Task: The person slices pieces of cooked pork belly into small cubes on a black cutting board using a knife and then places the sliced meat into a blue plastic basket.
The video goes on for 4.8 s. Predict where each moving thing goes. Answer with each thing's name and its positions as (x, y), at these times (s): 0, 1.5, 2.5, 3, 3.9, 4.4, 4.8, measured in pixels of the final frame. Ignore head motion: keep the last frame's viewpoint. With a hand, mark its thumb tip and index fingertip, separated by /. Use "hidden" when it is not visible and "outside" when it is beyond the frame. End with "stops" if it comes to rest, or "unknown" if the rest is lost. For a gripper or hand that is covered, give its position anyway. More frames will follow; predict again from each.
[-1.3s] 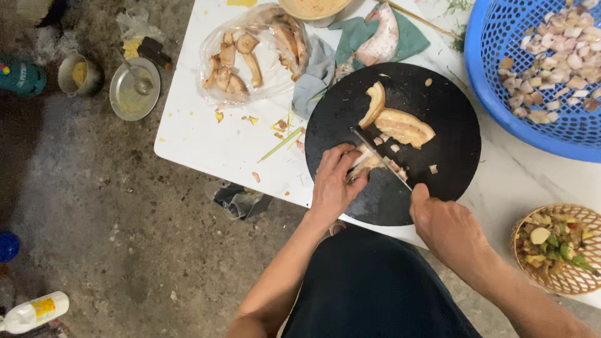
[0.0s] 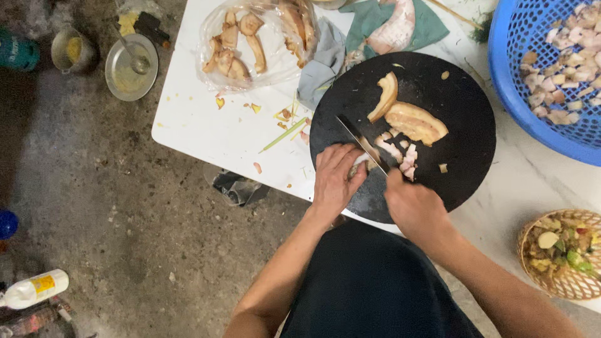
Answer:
kitchen knife: (367, 148) (371, 174) (364, 178) (355, 161) (362, 160) (375, 165) (384, 172)
bunch of thin pork belly strips: (362, 162) (353, 171) (348, 172) (350, 175) (341, 174) (347, 176) (347, 176)
left hand: (364, 165)/(362, 151) (356, 178)/(351, 163) (348, 181)/(346, 166) (354, 184)/(346, 166) (340, 168)/(331, 156) (347, 151)/(341, 138) (346, 149)/(341, 139)
right hand: (392, 190)/(398, 191) (408, 214)/(410, 218) (404, 218)/(407, 219) (381, 198)/(394, 201) (387, 203)/(400, 210) (400, 210)/(411, 217) (410, 218)/(424, 222)

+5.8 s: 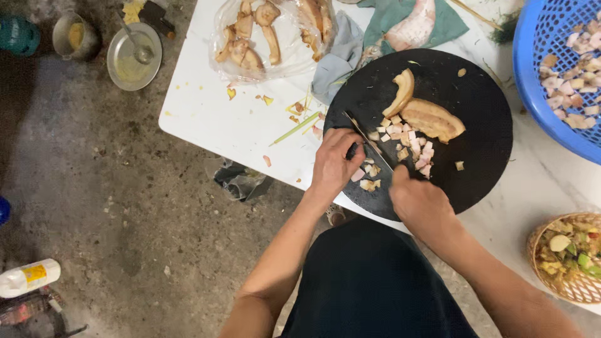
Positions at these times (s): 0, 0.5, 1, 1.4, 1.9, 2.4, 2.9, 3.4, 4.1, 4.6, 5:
kitchen knife: (373, 146) (391, 194) (408, 184) (381, 183) (354, 155) (372, 177) (340, 144) (398, 167) (384, 159) (385, 157) (382, 154)
narrow curved pork belly piece: (403, 93) (403, 93) (403, 93) (403, 93) (403, 93) (403, 93) (403, 93) (403, 93) (399, 73) (392, 68) (386, 64)
wide pork belly slab: (433, 120) (433, 120) (433, 120) (433, 120) (433, 120) (433, 120) (433, 120) (433, 120) (433, 120) (433, 120) (409, 107)
left hand: (360, 147)/(361, 139) (354, 186)/(346, 163) (356, 176)/(350, 160) (355, 176)/(350, 161) (356, 175)/(351, 160) (353, 177)/(346, 160) (352, 176)/(346, 161) (372, 97)/(363, 85) (397, 94)/(394, 60) (385, 81)/(394, 47) (389, 76)/(379, 47)
right hand: (393, 188)/(403, 186) (434, 244)/(434, 233) (440, 229)/(450, 230) (415, 226)/(426, 231) (382, 193)/(388, 192) (406, 218)/(414, 220) (368, 183)/(378, 185) (429, 212)/(439, 212) (411, 196)/(420, 191) (412, 192)/(421, 185) (416, 189)/(422, 185)

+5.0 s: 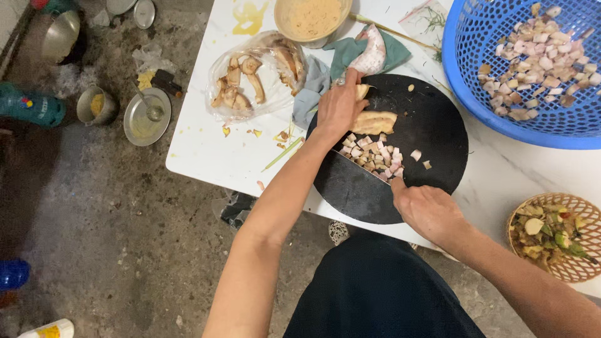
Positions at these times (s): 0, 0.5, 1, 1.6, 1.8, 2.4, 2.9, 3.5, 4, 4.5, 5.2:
kitchen knife: (366, 170) (366, 170) (380, 167) (380, 178) (382, 176) (372, 173) (380, 176) (369, 186) (392, 197) (376, 193) (373, 198)
narrow curved pork belly piece: (360, 93) (353, 98) (330, 124) (348, 170) (342, 168) (349, 163) (340, 166) (341, 165) (346, 171) (342, 176) (339, 183)
left hand: (367, 103)/(355, 81) (356, 103)/(350, 90) (348, 130)/(333, 108) (344, 181)/(344, 167) (341, 181)/(341, 167) (352, 172)/(351, 161) (336, 182)/(341, 174) (345, 183)/(343, 174) (345, 189)/(341, 178) (346, 177)/(344, 172) (335, 194)/(334, 181)
right hand: (400, 199)/(406, 195) (404, 201)/(408, 196) (410, 198)/(421, 198) (408, 212)/(423, 219) (409, 211)/(422, 216) (403, 209)/(408, 208) (407, 210)/(420, 215) (408, 216)/(410, 215) (436, 236)/(438, 232) (419, 230)/(419, 225) (412, 236)/(415, 236)

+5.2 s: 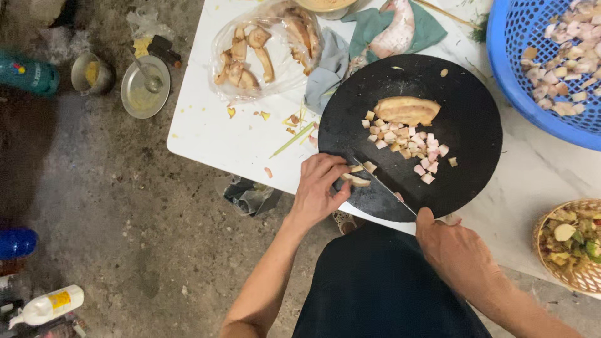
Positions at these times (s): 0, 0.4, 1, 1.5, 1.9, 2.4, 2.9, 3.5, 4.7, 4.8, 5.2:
kitchen knife: (389, 189) (371, 175) (390, 183) (366, 155) (380, 176) (376, 164) (358, 158) (361, 158) (359, 168) (348, 162) (362, 179)
narrow curved pork belly piece: (355, 177) (356, 178) (364, 167) (367, 165) (363, 162) (359, 165) (358, 162) (358, 161) (356, 166) (354, 167) (355, 172)
left hand: (348, 185)/(347, 171) (352, 189)/(350, 173) (360, 178)/(364, 164) (364, 175)/(366, 160) (362, 174)/(364, 162) (361, 179)/(356, 165) (359, 176)/(358, 164) (355, 178)/(358, 165) (353, 180)/(353, 170) (353, 182)/(353, 172) (352, 182)/(351, 174)
right hand: (429, 231)/(434, 231) (406, 208)/(412, 210) (437, 225)/(438, 227) (404, 197)/(404, 193) (426, 215)/(425, 218) (409, 203)/(415, 208) (393, 195)/(395, 191) (397, 198)/(397, 191) (392, 206)/(393, 199) (382, 198)/(387, 197) (399, 215)/(401, 217)

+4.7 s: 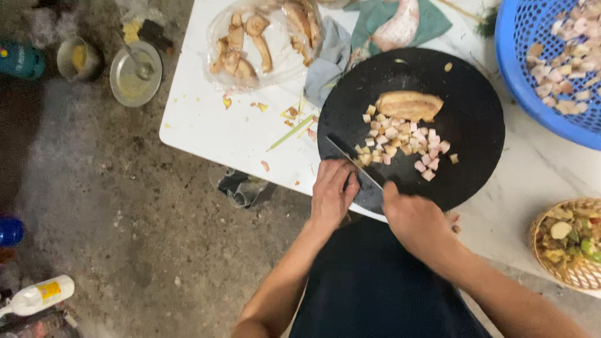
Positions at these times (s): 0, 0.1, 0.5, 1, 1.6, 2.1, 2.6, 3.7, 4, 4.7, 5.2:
kitchen knife: (360, 166) (349, 159) (363, 177) (363, 179) (367, 180) (380, 152) (386, 146) (377, 152) (356, 129) (380, 167) (355, 131)
wide pork belly slab: (409, 105) (409, 105) (409, 105) (409, 105) (413, 105) (382, 91) (361, 143) (364, 148) (361, 144) (365, 150) (359, 135)
left hand: (354, 179)/(354, 168) (353, 180)/(354, 170) (352, 181)/(352, 173) (352, 182)/(350, 174) (409, 112)/(414, 82) (380, 98)/(379, 67) (355, 152)/(345, 133) stops
right hand: (393, 205)/(394, 198) (383, 197)/(387, 196) (400, 214)/(402, 216) (402, 218)/(405, 217) (395, 213)/(402, 203) (402, 185)/(407, 186) (412, 191)/(424, 195) (403, 193)/(414, 197) (385, 174)/(389, 161) (408, 206)/(418, 212) (385, 172)/(388, 165)

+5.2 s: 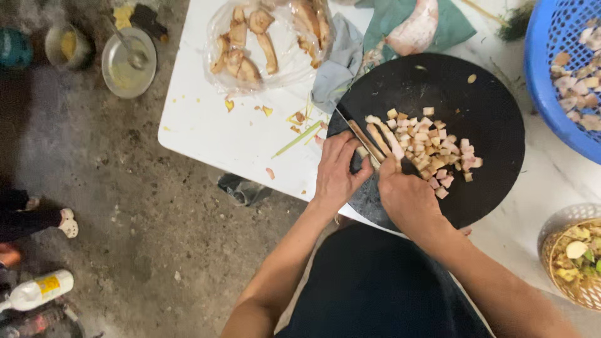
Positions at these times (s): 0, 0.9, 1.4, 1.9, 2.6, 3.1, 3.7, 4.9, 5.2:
kitchen knife: (363, 137) (447, 142) (456, 157) (408, 157) (420, 156) (420, 157) (413, 164) (432, 173) (420, 172)
wide pork belly slab: (370, 146) (366, 144) (376, 144) (353, 135) (373, 145) (371, 153) (384, 160) (395, 156) (395, 157)
left hand: (367, 158)/(360, 140) (373, 164)/(366, 141) (389, 157)/(378, 153) (354, 152)/(348, 127) (374, 165)/(365, 154) (374, 176)/(362, 153) (393, 173)/(381, 148) (393, 173)/(388, 150) (394, 167)/(395, 149)
right hand: (394, 181)/(398, 174) (463, 196)/(478, 201) (469, 211)/(485, 216) (426, 198)/(437, 193) (434, 197)/(446, 196) (436, 199)/(448, 200) (434, 209)/(450, 213) (457, 230)/(471, 234) (457, 226)/(461, 230)

